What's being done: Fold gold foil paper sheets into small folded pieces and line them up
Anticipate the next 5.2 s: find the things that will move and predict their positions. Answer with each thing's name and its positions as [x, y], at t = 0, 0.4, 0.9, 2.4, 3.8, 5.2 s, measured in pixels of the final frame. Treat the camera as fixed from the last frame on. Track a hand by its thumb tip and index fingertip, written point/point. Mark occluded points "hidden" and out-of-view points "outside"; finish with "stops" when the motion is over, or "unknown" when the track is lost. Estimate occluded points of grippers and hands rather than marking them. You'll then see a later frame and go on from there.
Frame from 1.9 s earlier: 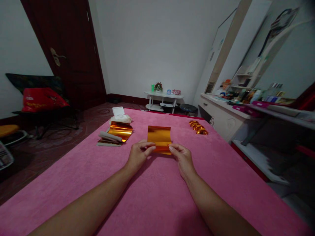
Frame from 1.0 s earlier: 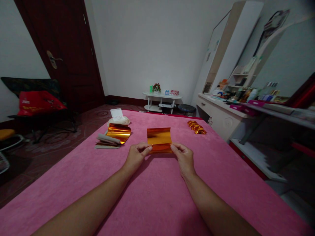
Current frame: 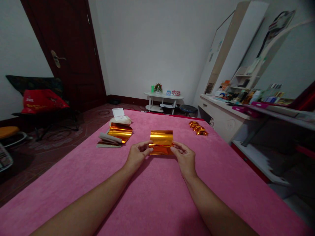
gold foil paper sheet: [161, 143] [161, 146] [161, 146] [162, 148] [161, 156] [160, 159]
left hand: [155, 149]/[153, 142] [155, 149]/[153, 145] [154, 150]/[152, 146] [153, 149]/[153, 147] [161, 153]/[163, 155] [159, 154]/[162, 155]
right hand: [172, 147]/[173, 142] [171, 148]/[171, 143] [172, 148]/[172, 145] [172, 148]/[173, 147] [168, 150]/[172, 149] [166, 153]/[164, 156]

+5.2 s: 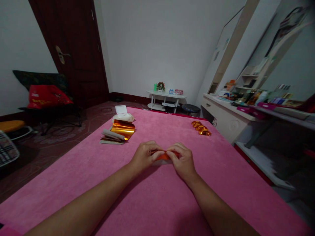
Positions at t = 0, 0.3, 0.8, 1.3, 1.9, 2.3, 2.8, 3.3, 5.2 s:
left hand: [162, 152]/[165, 153] [160, 148]/[161, 149] [160, 149]/[160, 152] [160, 149]/[161, 151] [161, 151]/[162, 154] [158, 148]/[158, 151] [156, 145]/[155, 152] [162, 151]/[163, 153] [159, 143]/[158, 145]

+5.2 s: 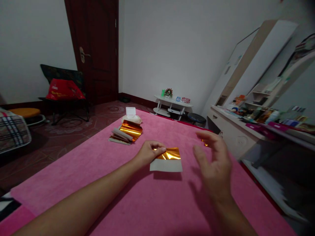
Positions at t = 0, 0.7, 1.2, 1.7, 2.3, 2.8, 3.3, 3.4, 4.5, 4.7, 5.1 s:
gold foil paper sheet: [167, 159] [173, 162] [171, 161] [167, 162] [164, 176] [173, 162] [173, 158] [174, 156] [166, 156] [163, 163] [165, 167]
left hand: [169, 150]/[166, 151] [166, 153]/[164, 156] [163, 152]/[162, 156] [161, 149]/[160, 152] [170, 160]/[166, 161] [154, 138]/[150, 143] [168, 156]/[170, 156] [167, 154]/[169, 155] [158, 157]/[162, 142] [155, 154]/[160, 144] [160, 160]/[162, 156]

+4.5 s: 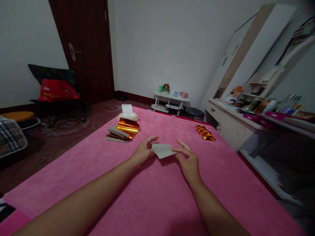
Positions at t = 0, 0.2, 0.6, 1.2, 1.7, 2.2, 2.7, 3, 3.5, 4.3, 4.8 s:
gold foil paper sheet: [164, 151] [161, 158] [163, 162] [165, 163] [163, 160] [163, 157] [164, 156] [162, 156] [161, 157] [162, 156] [166, 152]
left hand: [155, 153]/[159, 137] [152, 150]/[157, 140] [158, 155]/[159, 151] [156, 164]/[161, 164] [149, 176]/[163, 165] [158, 158]/[157, 162] [156, 159]/[155, 157] [154, 159]/[154, 154] [152, 160]/[154, 146] [156, 159]/[153, 158] [155, 148]/[156, 150]
right hand: [177, 153]/[172, 150] [174, 160]/[169, 160] [173, 156]/[169, 161] [183, 170]/[169, 163] [175, 165]/[170, 166] [174, 160]/[171, 163] [173, 159]/[173, 163] [174, 159]/[174, 162] [172, 160]/[172, 154] [171, 159]/[171, 156] [181, 154]/[176, 153]

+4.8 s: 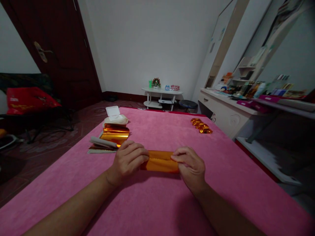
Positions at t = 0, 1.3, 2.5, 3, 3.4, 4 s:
left hand: [146, 158]/[148, 161] [143, 154]/[148, 159] [151, 156]/[148, 155] [151, 163]/[149, 150] [149, 163]/[150, 148] [150, 167]/[148, 167]
right hand: [178, 159]/[172, 161] [180, 162]/[172, 150] [170, 160]/[169, 154] [168, 162]/[171, 154] [168, 164]/[168, 162] [167, 168]/[167, 169]

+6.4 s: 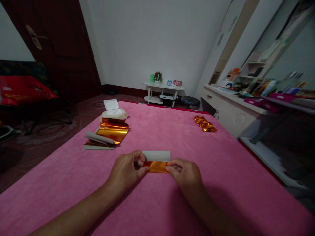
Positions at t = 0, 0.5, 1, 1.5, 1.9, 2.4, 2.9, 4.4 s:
left hand: [146, 167]/[143, 166] [145, 167]/[143, 162] [143, 166]/[143, 163] [143, 166]/[145, 160] [141, 165]/[141, 161] [141, 167]/[140, 161] [154, 172]/[156, 172] [160, 185]/[165, 171]

